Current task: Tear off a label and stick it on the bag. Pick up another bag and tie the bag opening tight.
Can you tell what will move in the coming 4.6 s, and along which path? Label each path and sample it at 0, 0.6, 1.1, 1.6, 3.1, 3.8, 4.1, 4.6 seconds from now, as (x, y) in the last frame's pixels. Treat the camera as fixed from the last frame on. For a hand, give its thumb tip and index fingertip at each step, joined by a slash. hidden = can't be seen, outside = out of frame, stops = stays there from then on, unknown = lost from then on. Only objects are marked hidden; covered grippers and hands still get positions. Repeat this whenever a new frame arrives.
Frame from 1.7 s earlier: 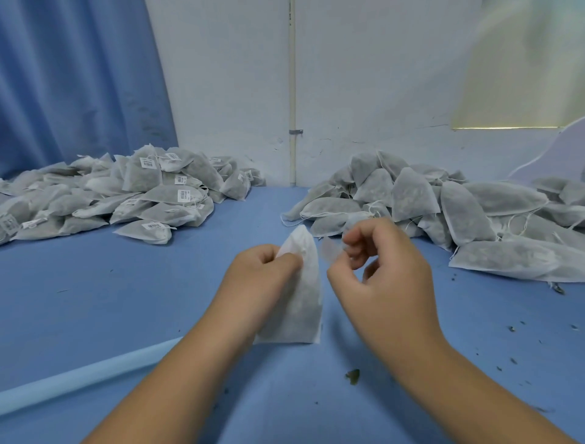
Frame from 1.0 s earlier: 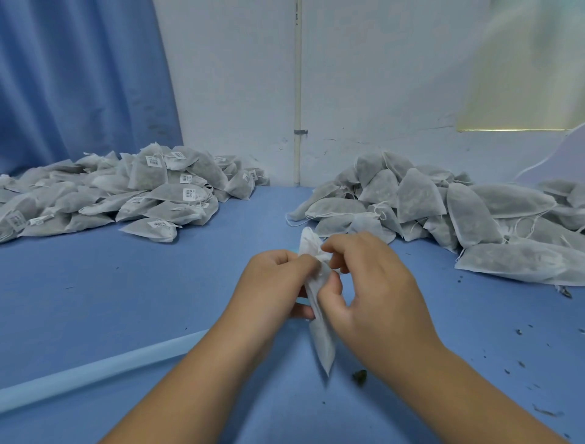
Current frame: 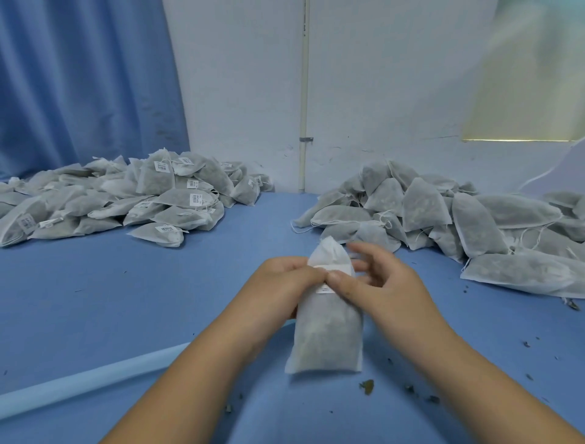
white filled drawstring bag: (327, 313) (283, 271) (172, 157) hidden hidden hidden hidden hidden
white barcode label: (327, 279) (277, 231) (174, 134) hidden hidden hidden hidden hidden
white filled drawstring bag: (375, 236) (375, 236) (375, 236) (375, 236) (399, 270) (391, 328) (391, 317) (436, 305)
left hand: (330, 276)/(342, 287) (271, 237)/(283, 242) (147, 235)/(170, 230) (256, 222)/(263, 213) (379, 262)/(380, 250) (395, 298)/(411, 295) (388, 283)/(404, 284) (454, 303)/(463, 257)
right hand: (324, 276)/(333, 250) (282, 271)/(275, 281) (194, 178)/(196, 181) (302, 225)/(284, 222) (380, 286)/(396, 271) (440, 263)/(431, 250) (418, 285)/(414, 297) (446, 277)/(441, 289)

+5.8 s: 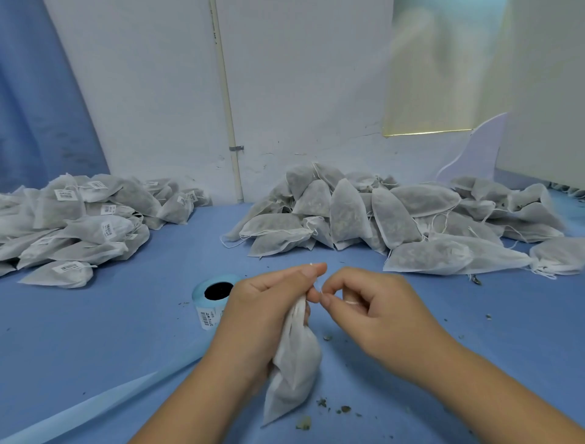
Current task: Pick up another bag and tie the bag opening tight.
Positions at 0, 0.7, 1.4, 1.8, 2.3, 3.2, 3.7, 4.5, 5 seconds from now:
white filled drawstring bag: (293, 362) (285, 386) (282, 397) (280, 404) (294, 400) (285, 406) (282, 411) (279, 416) (284, 410)
left hand: (336, 274)/(331, 271) (319, 305)/(318, 309) (329, 310)/(329, 330) (329, 318)/(334, 340) (334, 324)/(327, 330) (337, 307)/(329, 326) (333, 312)/(328, 331) (328, 310)/(329, 324) (325, 307)/(327, 329)
right hand: (323, 297)/(324, 308) (343, 284)/(337, 274) (326, 316)/(328, 321) (332, 329)/(329, 332) (336, 330)/(335, 335) (329, 313)/(332, 303) (333, 321)/(321, 322) (326, 317)/(326, 331) (330, 322)/(328, 333)

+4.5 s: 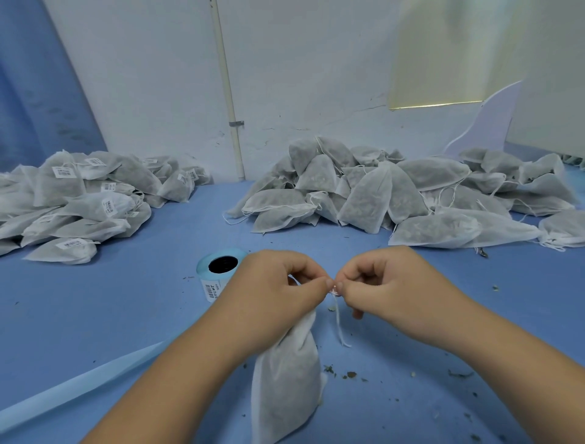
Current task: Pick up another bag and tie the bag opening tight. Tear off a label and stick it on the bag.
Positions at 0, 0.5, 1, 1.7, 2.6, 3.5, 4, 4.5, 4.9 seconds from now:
white filled drawstring bag: (287, 380) (292, 374) (297, 369) (281, 381) (293, 349) (318, 314) (195, 373) (209, 354) (148, 367)
blue label roll with trailing backing strip: (220, 274) (220, 274) (220, 274) (220, 274) (220, 274) (220, 274) (220, 274) (220, 276) (215, 285)
left hand: (335, 279)/(335, 292) (332, 276)/(334, 296) (332, 276)/(331, 290) (341, 285)/(332, 298) (337, 307)/(339, 291) (331, 266)/(341, 282) (211, 344)/(216, 348) (210, 318)/(193, 325) (167, 331)/(148, 335)
right hand: (332, 286)/(333, 300) (337, 290)/(334, 301) (333, 284)/(335, 288) (334, 280)/(348, 289) (391, 225)/(402, 232) (330, 290)/(318, 298) (315, 295)/(278, 293) (259, 269)/(227, 257) (245, 275)/(226, 265)

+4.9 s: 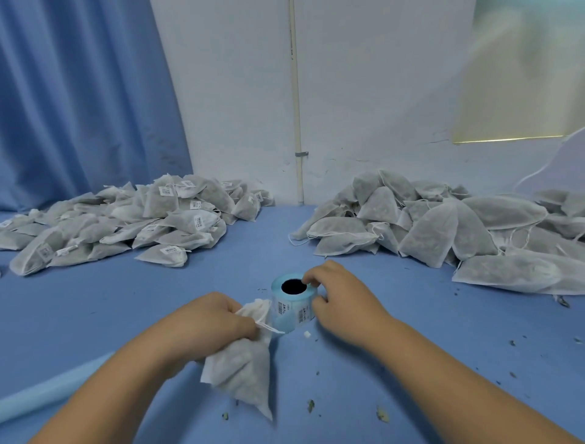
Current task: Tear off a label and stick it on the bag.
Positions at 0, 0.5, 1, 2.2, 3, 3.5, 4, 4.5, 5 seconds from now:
white filled drawstring bag: (245, 359) (277, 321) (278, 335) (282, 343) (332, 362) (322, 369) (311, 363) (310, 361) (319, 345)
white barcode label: hidden hidden hidden (336, 295) (346, 274) (329, 304) (326, 319) (325, 324) (330, 309)
left hand: (258, 332)/(246, 333) (281, 312)/(279, 318) (292, 323)/(298, 321) (291, 322)/(283, 323) (337, 334)/(347, 332) (329, 345)/(345, 344) (321, 336)/(347, 328) (318, 327)/(338, 324) (329, 315)/(337, 316)
right hand: (318, 294)/(301, 283) (302, 318)/(310, 315) (307, 311)/(319, 307) (353, 298)/(348, 301) (358, 287)/(339, 284) (342, 305)/(332, 298) (343, 314)/(328, 312) (344, 325)/(320, 323) (324, 321)/(339, 294)

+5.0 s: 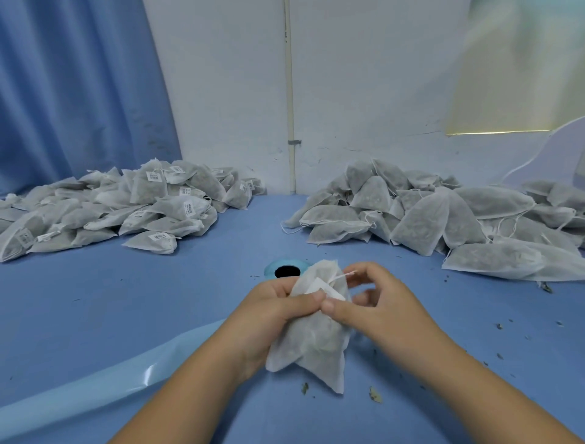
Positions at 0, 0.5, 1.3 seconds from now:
white filled drawstring bag: (314, 328) (327, 327) (224, 237)
white barcode label: (325, 293) (332, 291) (222, 215)
left hand: (324, 298)/(332, 300) (331, 288)/(335, 292) (193, 239)/(203, 241)
right hand: (320, 304)/(334, 278) (334, 286)/(328, 303) (223, 242)/(223, 248)

